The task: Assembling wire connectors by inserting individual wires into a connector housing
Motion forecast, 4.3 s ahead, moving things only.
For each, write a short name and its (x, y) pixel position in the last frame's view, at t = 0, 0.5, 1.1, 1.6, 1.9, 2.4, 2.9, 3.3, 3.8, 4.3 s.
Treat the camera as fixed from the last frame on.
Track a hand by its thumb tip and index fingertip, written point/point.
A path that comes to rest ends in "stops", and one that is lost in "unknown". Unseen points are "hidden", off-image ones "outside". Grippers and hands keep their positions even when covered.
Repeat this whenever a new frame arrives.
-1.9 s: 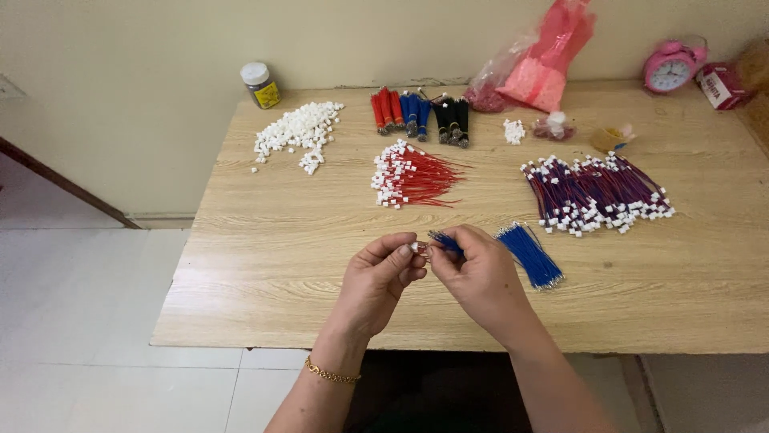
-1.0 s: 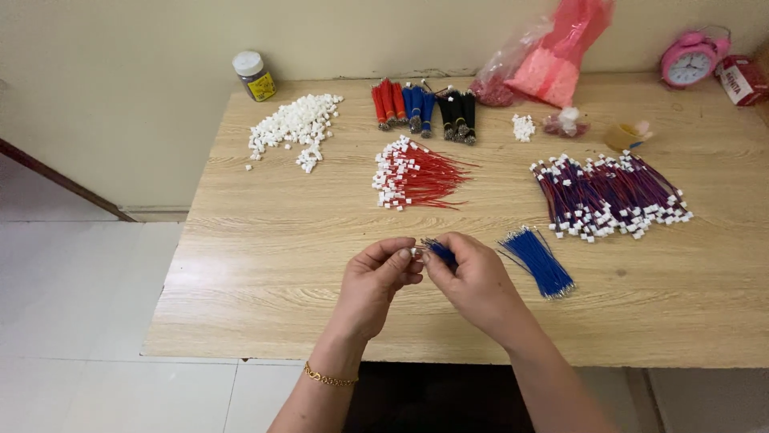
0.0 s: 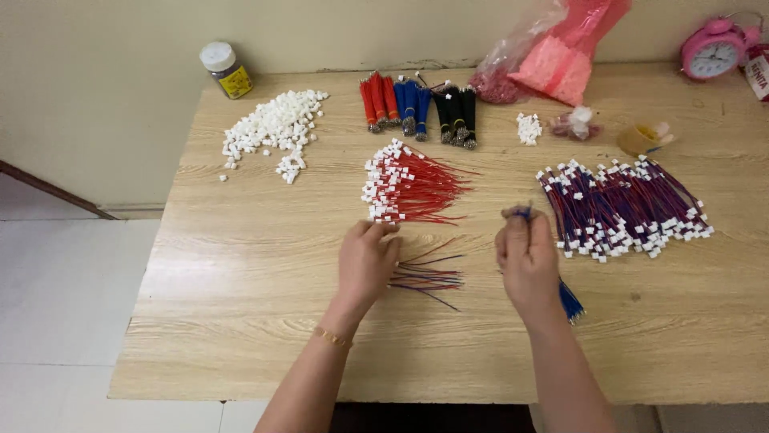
small bunch of blue wires: (521, 215) (475, 229) (446, 273) (440, 292) (430, 296) (429, 291) (423, 276) (421, 270) (424, 266) (492, 214)
red wire with white connector: (427, 220) (429, 217) (421, 267) (405, 284) (402, 286) (404, 285) (402, 276) (402, 271) (408, 270) (429, 264)
left hand: (398, 240)/(397, 229) (407, 219)/(406, 211) (417, 272)/(421, 262) (392, 286)/(393, 273) (386, 283)/(395, 272) (389, 285)/(399, 275) (391, 278)/(399, 268) (391, 272)/(398, 264) (401, 271)/(405, 263) (397, 237)/(394, 227)
right hand: (518, 216)/(503, 221) (471, 233)/(461, 237) (431, 273)/(421, 269) (417, 301)/(419, 296) (412, 305)/(416, 300) (415, 300)/(415, 299) (413, 285)/(416, 286) (407, 278)/(413, 280) (412, 268)/(416, 272) (486, 221)/(479, 225)

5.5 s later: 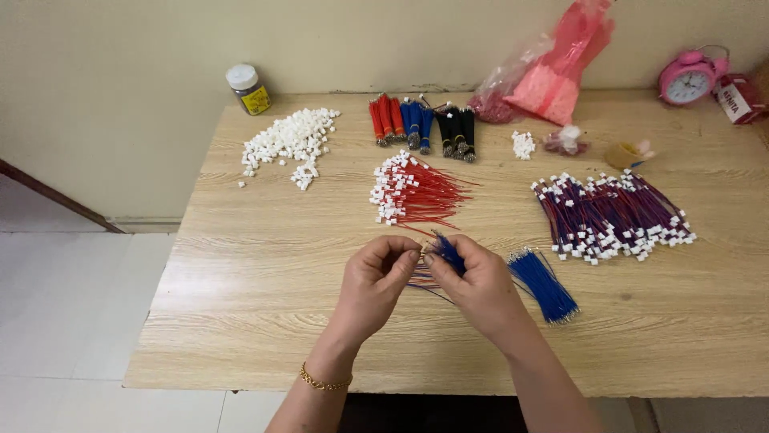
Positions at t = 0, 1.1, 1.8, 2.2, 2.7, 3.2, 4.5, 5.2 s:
small bunch of blue wires: (448, 253) (444, 259) (510, 206) (463, 225) (458, 227) (459, 232) (450, 267) (447, 261)
red wire with white connector: (415, 229) (415, 229) (415, 229) (415, 229) (421, 224) (422, 217) (425, 262) (421, 261)
left hand: (415, 254)/(418, 247) (409, 257)/(417, 250) (398, 254)/(395, 249) (395, 224)/(393, 216) (395, 213)/(397, 207) (398, 219)/(400, 210) (411, 264)/(415, 252) (408, 261)/(413, 254)
right hand: (429, 260)/(429, 255) (428, 264)/(434, 264) (499, 206)/(485, 212) (458, 227)/(455, 232) (453, 228)/(446, 231) (446, 234)/(439, 234) (436, 269)/(436, 264) (430, 265)/(431, 266)

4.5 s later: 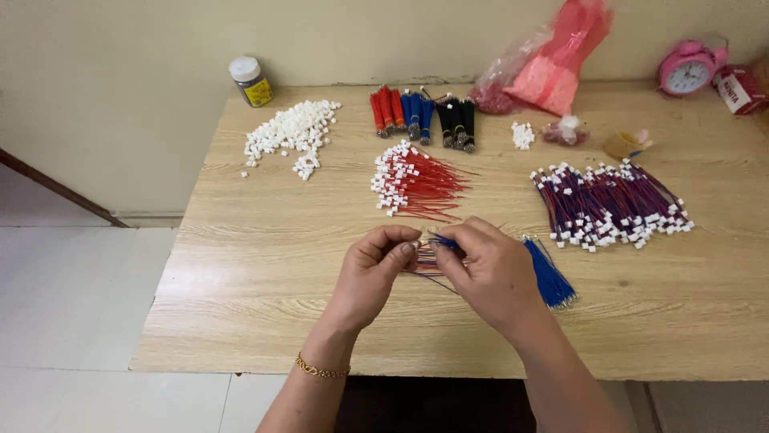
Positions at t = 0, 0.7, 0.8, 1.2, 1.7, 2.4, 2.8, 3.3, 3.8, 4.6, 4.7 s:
small bunch of blue wires: (447, 244) (444, 240) (444, 238) (433, 233) (427, 235) (468, 200) (441, 213) (428, 233) (441, 244) (437, 243) (435, 243)
red wire with white connector: hidden hidden hidden hidden (423, 211) (423, 211) (419, 207) (420, 231) (428, 245) (407, 243) (408, 243)
left hand: (410, 245)/(414, 234) (407, 243)/(412, 236) (407, 244)/(412, 237) (407, 243)/(411, 236) (411, 243)/(414, 236) (395, 209)/(395, 201) (395, 219)/(397, 214) (416, 237)/(414, 228) (414, 245)/(417, 243) (400, 249)/(405, 236) (401, 248)/(405, 235)
right hand: (434, 247)/(433, 242) (428, 244)/(429, 245) (427, 241)/(431, 242) (421, 236)/(425, 237) (419, 240)/(422, 240) (467, 203)/(460, 210) (440, 215)/(433, 216) (427, 233)/(424, 245) (424, 244)/(422, 248) (420, 243)/(420, 246) (418, 246)/(419, 247)

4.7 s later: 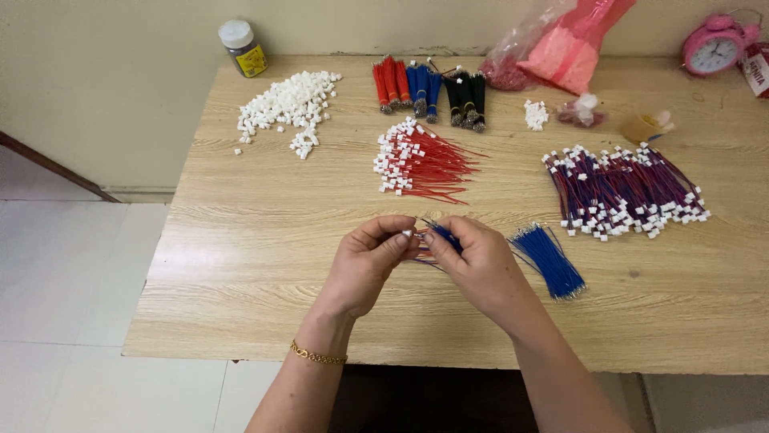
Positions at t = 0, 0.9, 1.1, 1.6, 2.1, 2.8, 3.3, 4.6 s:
small bunch of blue wires: (445, 235) (432, 229) (474, 198) (449, 211) (451, 213) (472, 216) (480, 207) (457, 249)
red wire with white connector: (415, 233) (418, 235) (430, 229) (421, 225) (421, 225) hidden hidden hidden
red wire with white connector: hidden hidden hidden hidden hidden (433, 193) (429, 186) (434, 263)
left hand: (406, 237)/(411, 223) (417, 239)/(415, 228) (408, 234)/(408, 222) (378, 159)/(392, 145) (375, 181)/(384, 173) (412, 187)/(411, 182) (406, 184)/(404, 178) (414, 259)/(420, 245)
right hand: (427, 237)/(427, 238) (422, 233)/(423, 236) (462, 197)/(453, 210) (450, 224)/(442, 224) (451, 226)/(440, 223) (460, 218)/(456, 216) (463, 207)/(461, 209) (438, 255)/(437, 250)

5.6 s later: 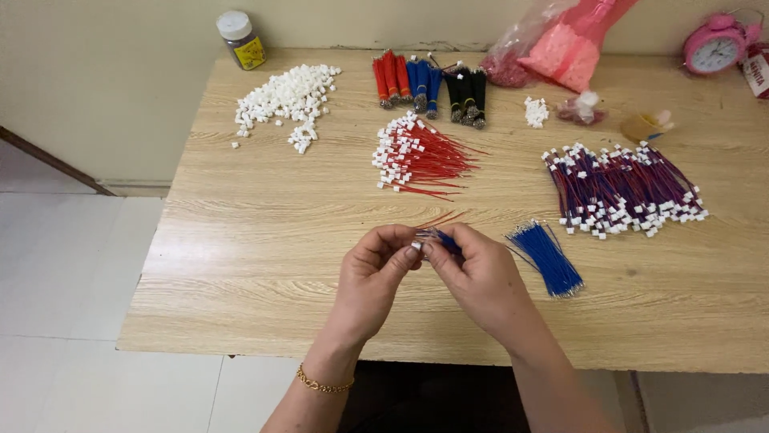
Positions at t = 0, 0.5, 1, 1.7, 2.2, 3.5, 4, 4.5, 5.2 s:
small bunch of blue wires: (448, 243) (453, 240) (449, 243) (436, 241) (478, 183) (447, 204) (450, 229) (442, 231) (435, 226)
red wire with white connector: (421, 248) (416, 241) (419, 245) (418, 244) (431, 230) hidden hidden hidden hidden
red wire with white connector: hidden hidden hidden hidden (428, 181) (429, 215) (420, 226) stops
left hand: (414, 248)/(414, 232) (405, 243)/(409, 232) (406, 247)/(411, 235) (412, 249)/(415, 241) (401, 225)/(404, 219) (416, 215)/(419, 214) (404, 227)/(407, 214) (397, 228)/(406, 222) (408, 228)/(414, 223)
right hand: (428, 247)/(424, 245) (433, 247)/(434, 245) (432, 249)/(433, 247) (429, 247)/(432, 246) (465, 193)/(461, 194) (442, 211)/(438, 209) (436, 232)/(436, 227) (429, 235)/(428, 230) (424, 227)/(425, 226)

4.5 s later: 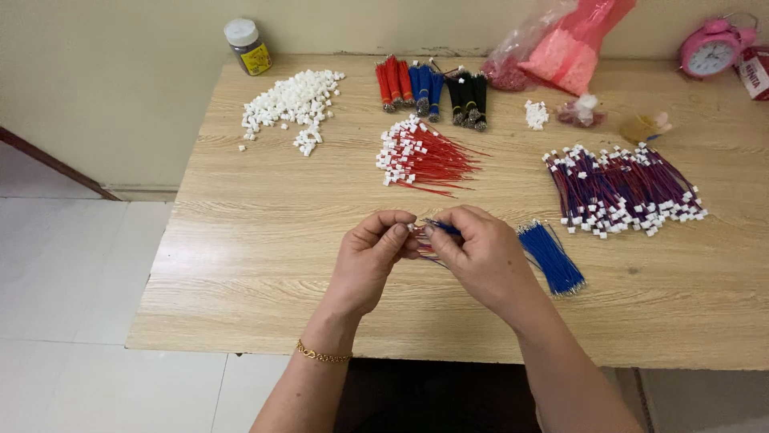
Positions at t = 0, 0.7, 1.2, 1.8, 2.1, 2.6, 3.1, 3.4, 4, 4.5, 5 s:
small bunch of blue wires: (446, 227) (439, 223) (496, 176) (447, 198) (442, 213) (456, 226) (446, 233) (445, 231) (441, 224) (450, 194) (446, 199)
red wire with white connector: (418, 227) (421, 226) (434, 222) hidden hidden hidden hidden hidden hidden hidden hidden
red wire with white connector: (423, 189) (423, 189) (423, 189) (407, 195) (425, 218) (424, 232) (419, 235) (419, 235) (421, 227) hidden hidden
red wire with white connector: hidden hidden hidden hidden hidden hidden hidden hidden hidden (422, 180) (417, 203)
left hand: (402, 226)/(410, 220) (412, 227)/(418, 221) (393, 205)/(388, 189) (395, 194)/(397, 189) (416, 218)/(417, 210) (409, 223)/(417, 227) (404, 219)/(418, 230) (407, 220)/(418, 229) (414, 216)/(418, 220) (402, 184)/(396, 177) (413, 204)/(412, 194)
right hand: (434, 232)/(432, 227) (428, 225)/(429, 224) (487, 175)/(479, 176) (446, 202)/(442, 202) (439, 214)/(434, 211) (440, 228)/(436, 228) (431, 237)/(432, 237) (430, 235)/(433, 236) (434, 233)/(434, 227) (441, 196)/(438, 202) (445, 203)/(440, 207)

